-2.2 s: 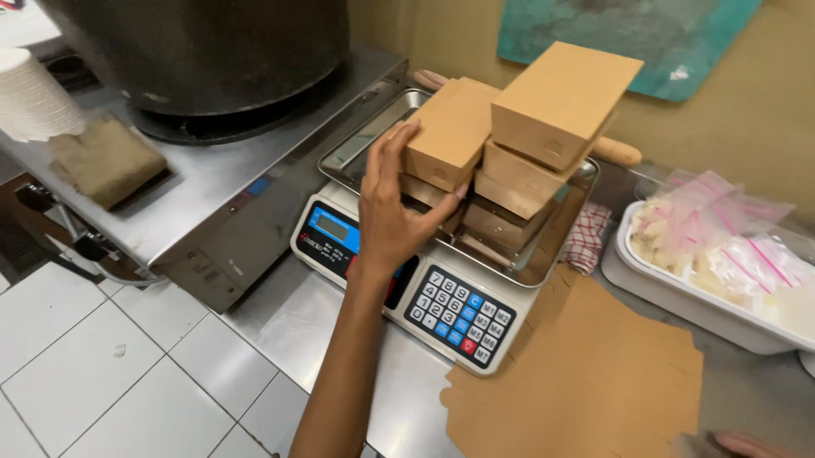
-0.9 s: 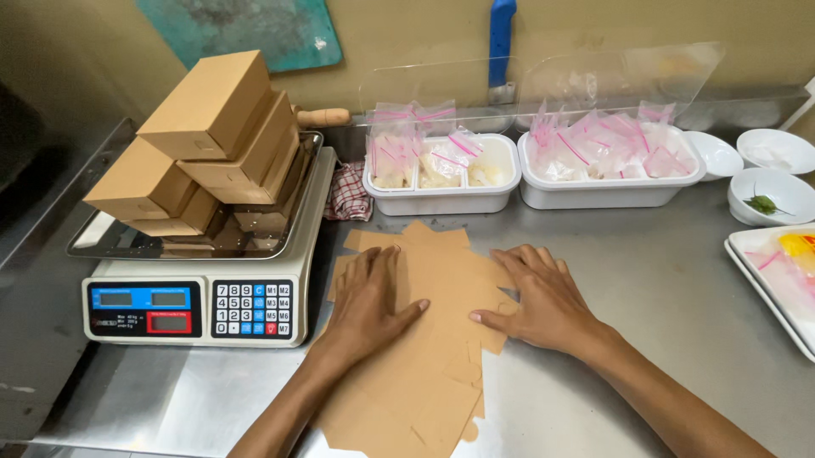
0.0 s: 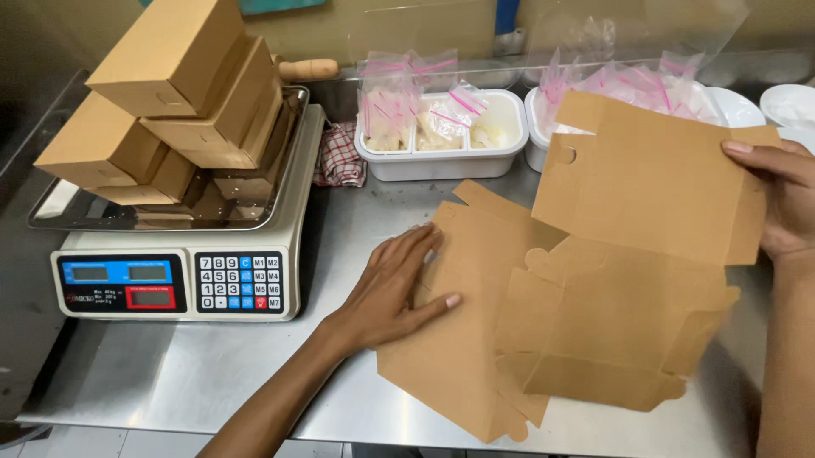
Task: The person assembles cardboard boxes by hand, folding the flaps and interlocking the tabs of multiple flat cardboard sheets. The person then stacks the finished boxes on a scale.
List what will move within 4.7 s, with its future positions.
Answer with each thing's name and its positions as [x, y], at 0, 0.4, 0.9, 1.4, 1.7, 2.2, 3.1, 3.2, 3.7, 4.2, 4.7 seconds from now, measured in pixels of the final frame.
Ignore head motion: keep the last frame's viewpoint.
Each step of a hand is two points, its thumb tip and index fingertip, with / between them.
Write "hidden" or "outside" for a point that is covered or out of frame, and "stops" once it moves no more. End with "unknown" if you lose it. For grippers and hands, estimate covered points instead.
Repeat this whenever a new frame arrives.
flat brown cardboard box blank: [637, 248] [752, 195] [699, 167] [682, 172] [658, 188] [568, 201] [506, 289] stops
flat brown cardboard box blank: [0, 0] [483, 307] [474, 303] [467, 314] [396, 301] [372, 306] stops
left hand: [452, 301]/[443, 236] [464, 348]/[413, 268] [451, 349]/[399, 271] [416, 292]/[413, 295] [319, 292]/[312, 278] [480, 275]/[458, 206] [556, 293]/[538, 230] [567, 314]/[547, 236] [569, 330]/[546, 245] [594, 374]/[577, 312] [585, 358]/[585, 299]
right hand: [735, 148]/[714, 145] [812, 118]/[804, 127] outside outside [780, 112]/[768, 118] [699, 192]/[696, 193] [622, 219]/[621, 233] [623, 224]/[627, 245] [615, 246]/[626, 263] [602, 232]/[630, 242] [604, 227]/[600, 225]

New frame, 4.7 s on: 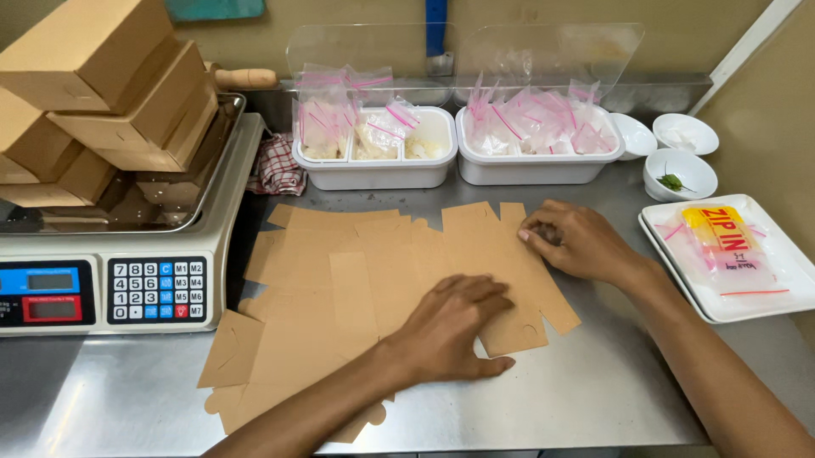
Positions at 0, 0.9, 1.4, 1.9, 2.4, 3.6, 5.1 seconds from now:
flat brown cardboard box blank: [436, 290] [441, 285] [436, 242] [451, 271] [434, 283] [418, 290] [398, 294]
left hand: [506, 356]/[508, 301] [393, 242]/[392, 228] [379, 202]/[371, 186] [382, 276]/[395, 257] [485, 327]/[483, 264] [495, 340]/[495, 294] [477, 316]/[487, 272]
right hand: [526, 234]/[523, 233] [522, 241]/[522, 202] [526, 232]/[518, 210] [541, 223]/[533, 230] [543, 230]/[521, 216] [503, 260]/[492, 242] [496, 333]/[507, 329]

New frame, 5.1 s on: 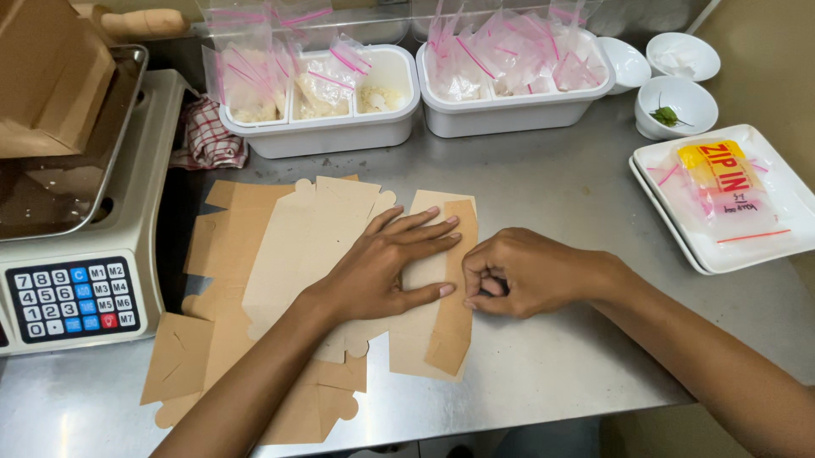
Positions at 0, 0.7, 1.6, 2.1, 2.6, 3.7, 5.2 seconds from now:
right hand: [474, 306]/[486, 302] [471, 338]/[477, 338] [481, 259]/[490, 256] [482, 230]/[490, 227] [482, 229]/[486, 225] [472, 310]/[481, 306] [483, 272]/[489, 267]

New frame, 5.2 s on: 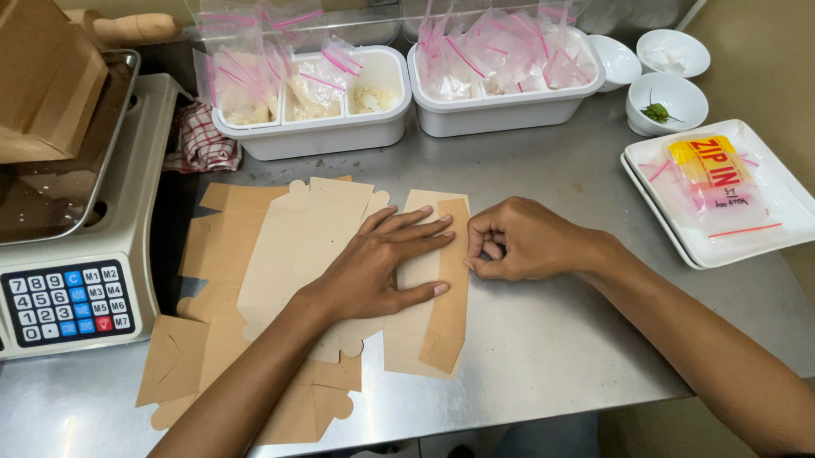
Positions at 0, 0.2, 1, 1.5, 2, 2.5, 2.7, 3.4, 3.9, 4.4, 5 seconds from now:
flat brown cardboard box blank: [357, 274] [354, 273] [355, 274] [355, 274] [355, 272] [356, 274] [361, 271] [378, 221] [363, 265] [371, 271] [369, 273]
left hand: [444, 291]/[454, 239] [445, 291]/[453, 239] [446, 291]/[454, 239] [443, 290]/[451, 235] [439, 282]/[449, 227] [406, 228]/[394, 170] [381, 230]/[358, 170] [262, 197]/[259, 171] [43, 414]/[252, 290] [421, 257]/[431, 227] [413, 230]/[378, 172]
right hand: [477, 269]/[483, 264] [477, 251]/[483, 248] [478, 220]/[483, 216] [470, 273]/[474, 269] [465, 328]/[470, 323] [437, 265]/[487, 282] [457, 254]/[483, 261] [502, 175]/[496, 155] [461, 260]/[464, 252] [479, 212]/[469, 190] [480, 200]/[471, 174]

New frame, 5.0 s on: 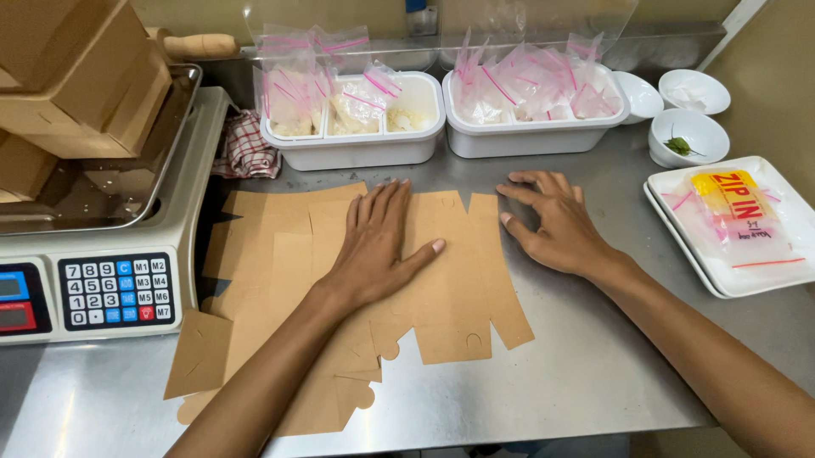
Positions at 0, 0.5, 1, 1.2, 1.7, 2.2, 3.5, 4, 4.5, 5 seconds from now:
left hand: [443, 243]/[411, 187] [459, 283]/[470, 250] [467, 298]/[480, 264] [468, 299]/[478, 265] [468, 277]/[473, 260] [467, 284]/[470, 259] [461, 276]/[466, 241] stops
right hand: [506, 219]/[498, 194] [513, 214]/[510, 187] [509, 205]/[506, 195] [508, 208]/[501, 210] [485, 246]/[477, 242] [482, 229]/[483, 226] [488, 286]/[499, 293] [497, 324]/[507, 328] [487, 296]/[501, 301] [489, 250]/[494, 251]

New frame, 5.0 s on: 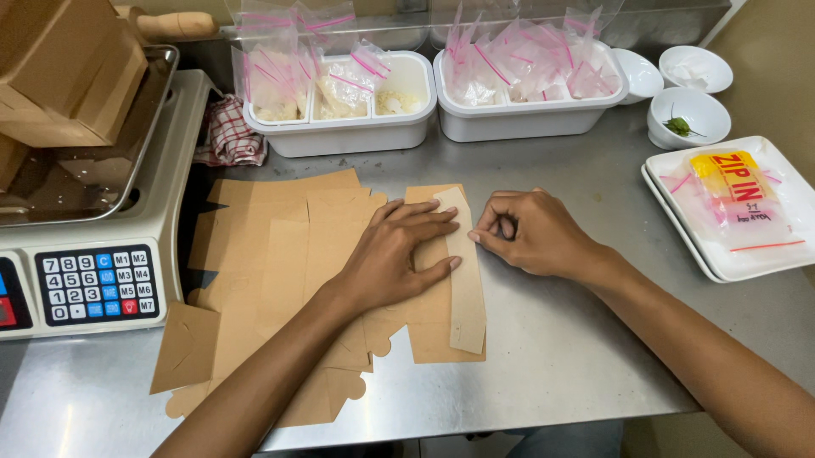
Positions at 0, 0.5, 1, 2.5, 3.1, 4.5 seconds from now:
right hand: [481, 237]/[486, 238] [482, 214]/[483, 214] [481, 213]/[482, 212] [486, 314]/[497, 316] [478, 251]/[486, 252] [480, 272]/[492, 276]

